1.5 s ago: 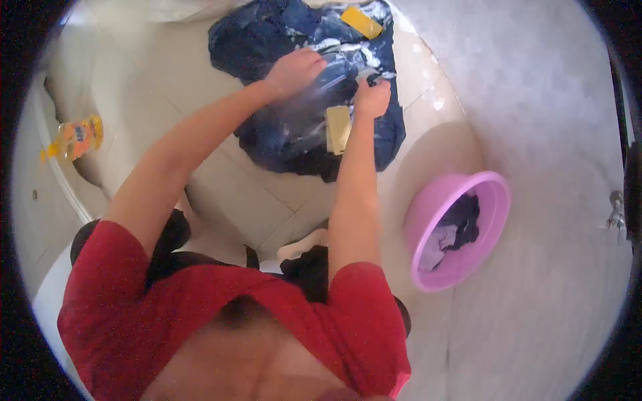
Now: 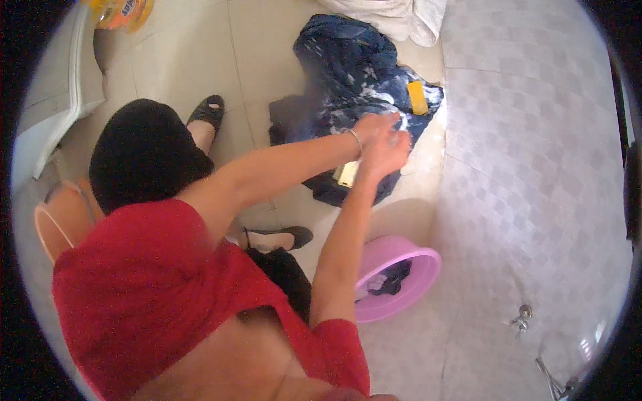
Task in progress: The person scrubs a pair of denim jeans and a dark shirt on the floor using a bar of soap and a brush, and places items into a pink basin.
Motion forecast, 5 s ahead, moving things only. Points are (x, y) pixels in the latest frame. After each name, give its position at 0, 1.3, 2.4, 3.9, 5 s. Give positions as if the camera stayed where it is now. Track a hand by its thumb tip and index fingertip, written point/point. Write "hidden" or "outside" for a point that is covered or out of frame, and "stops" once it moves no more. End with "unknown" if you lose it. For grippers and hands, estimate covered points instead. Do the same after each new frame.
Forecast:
left hand: (389, 117)/(393, 125) (386, 167)/(387, 155) (378, 104)/(384, 121) (388, 129)/(396, 145) (393, 123)/(384, 124)
right hand: (393, 117)/(386, 133) (386, 128)/(388, 146) (336, 146)/(336, 135) (400, 128)/(392, 145) (367, 149)/(381, 138)

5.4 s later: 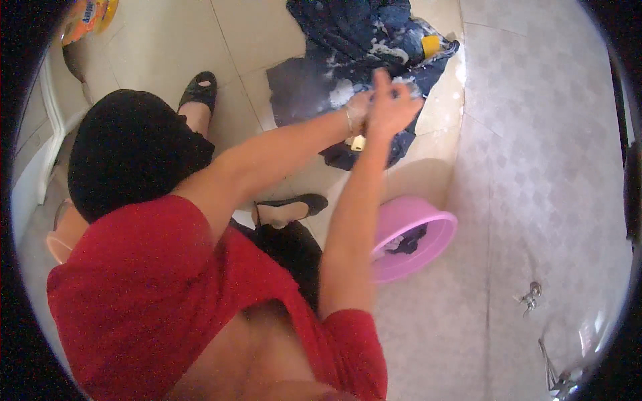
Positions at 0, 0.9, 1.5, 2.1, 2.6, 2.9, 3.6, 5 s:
dark blue shirt: (356, 62) (360, 65) (356, 61) (359, 60) (360, 57) (363, 61) (351, 65) (363, 80)
orange-yellow soap bar: (431, 46) (431, 46) (429, 48) outside hidden hidden hidden hidden
left hand: (382, 103)/(390, 104) (402, 103)/(396, 116) (372, 105)/(359, 103) (374, 106)/(360, 106) (386, 73)/(384, 85) (411, 76)/(417, 81) (374, 87)/(372, 104) (367, 18)/(398, 1)
right hand: (382, 75)/(389, 93) (413, 102)/(414, 108) (418, 60)/(441, 44) outside (358, 120)/(389, 95) (407, 118)/(428, 103) (387, 88)/(383, 105) (450, 122)/(452, 112)

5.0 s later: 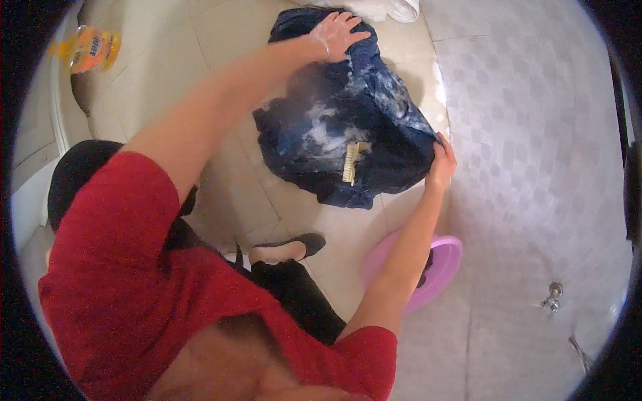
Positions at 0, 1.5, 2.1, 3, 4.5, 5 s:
dark blue shirt: (346, 115) (367, 109) (359, 113) (341, 126) (345, 125) (414, 135)
left hand: (344, 54)/(370, 33) (376, 109)/(377, 108) (359, 122)/(363, 115) (352, 56)/(353, 37) (370, 42)/(370, 34) unknown
right hand: (437, 144)/(438, 134) (348, 113)/(353, 119) (361, 116)/(364, 126) (408, 123)/(418, 115) (421, 133)/(439, 125) (537, 221)/(540, 217)

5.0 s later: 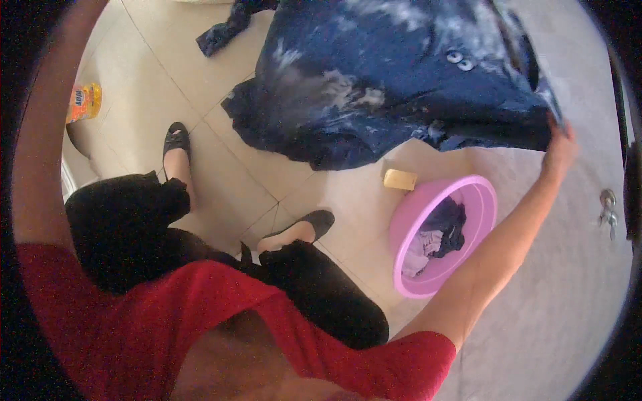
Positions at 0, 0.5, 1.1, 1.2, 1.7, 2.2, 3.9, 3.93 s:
dark blue shirt: (386, 75) (520, 64) (319, 84) (319, 89) (321, 83) (304, 84) stops
orange-yellow soap bar: hidden hidden hidden hidden hidden outside (355, 112) (357, 101)

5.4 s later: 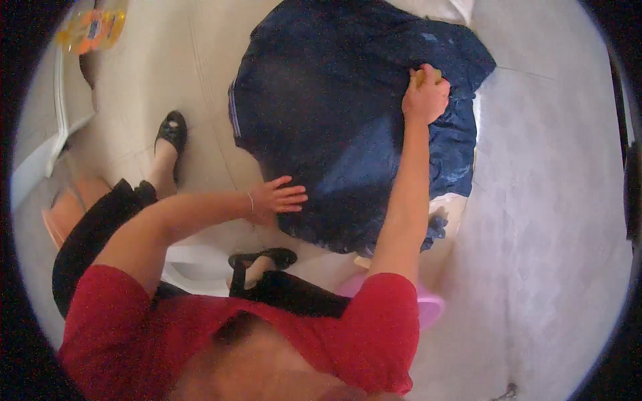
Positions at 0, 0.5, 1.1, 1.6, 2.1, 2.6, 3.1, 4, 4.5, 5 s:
orange-yellow soap bar: (425, 76) (368, 62) (300, 140) (352, 47) hidden hidden hidden hidden hidden hidden
pale yellow scrub brush: (362, 263) (362, 263) (362, 263) (362, 263) (362, 263) (362, 263) (356, 260) (366, 246) (430, 189) (366, 188)
left hand: (271, 228)/(301, 209) (263, 224)/(291, 208) (255, 226)/(283, 209) (262, 223)/(291, 209) (267, 218)/(296, 206) (257, 218)/(289, 201) (272, 224)/(302, 214) (271, 227)/(302, 215) (266, 232)/(296, 219) (262, 238)/(292, 222)
right hand: (418, 71)/(430, 69) (366, 64)/(375, 71) (317, 136)/(324, 138) (339, 57)/(345, 56) outside (405, 250)/(420, 264) (374, 245)/(379, 255) (354, 219)/(384, 220) (397, 165)/(407, 170) (376, 156)/(387, 165)

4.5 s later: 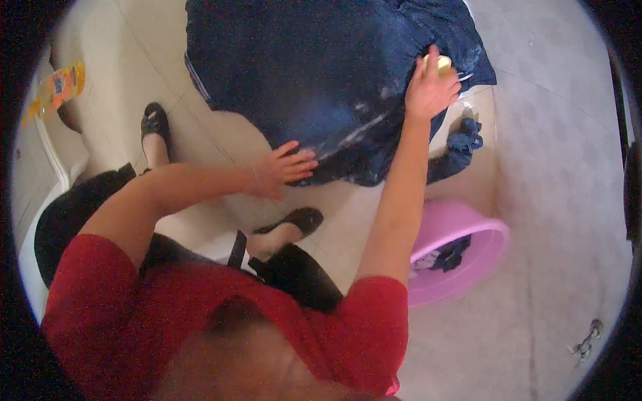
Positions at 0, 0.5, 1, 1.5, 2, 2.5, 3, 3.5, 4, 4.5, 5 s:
dark blue shirt: (331, 75) (331, 75) (331, 75) (331, 75) (331, 75) (355, 42) (356, 47) (343, 54) (345, 49) (349, 59) (349, 57)
pale yellow scrub brush: (437, 65) (351, 84) (345, 11) outside (268, 24) (227, 69) outside outside (268, 50) (437, 1) (418, 100)
left hand: (283, 199)/(310, 174) (280, 208)/(308, 180) (291, 203)/(327, 176) (311, 182)/(329, 163) (292, 133)/(292, 127) (283, 153)/(287, 146) (291, 148)/(290, 143) (288, 160)/(290, 147) (285, 153)/(285, 147) (279, 144)/(280, 139) outside
right hand: (395, 69)/(411, 72) (364, 64)/(383, 72) (347, 27)/(366, 28) outside (309, 43)/(311, 33) (257, 57)/(266, 52) outside outside (288, 56)/(301, 35) (406, 7)/(424, 1) (431, 77)/(435, 81)

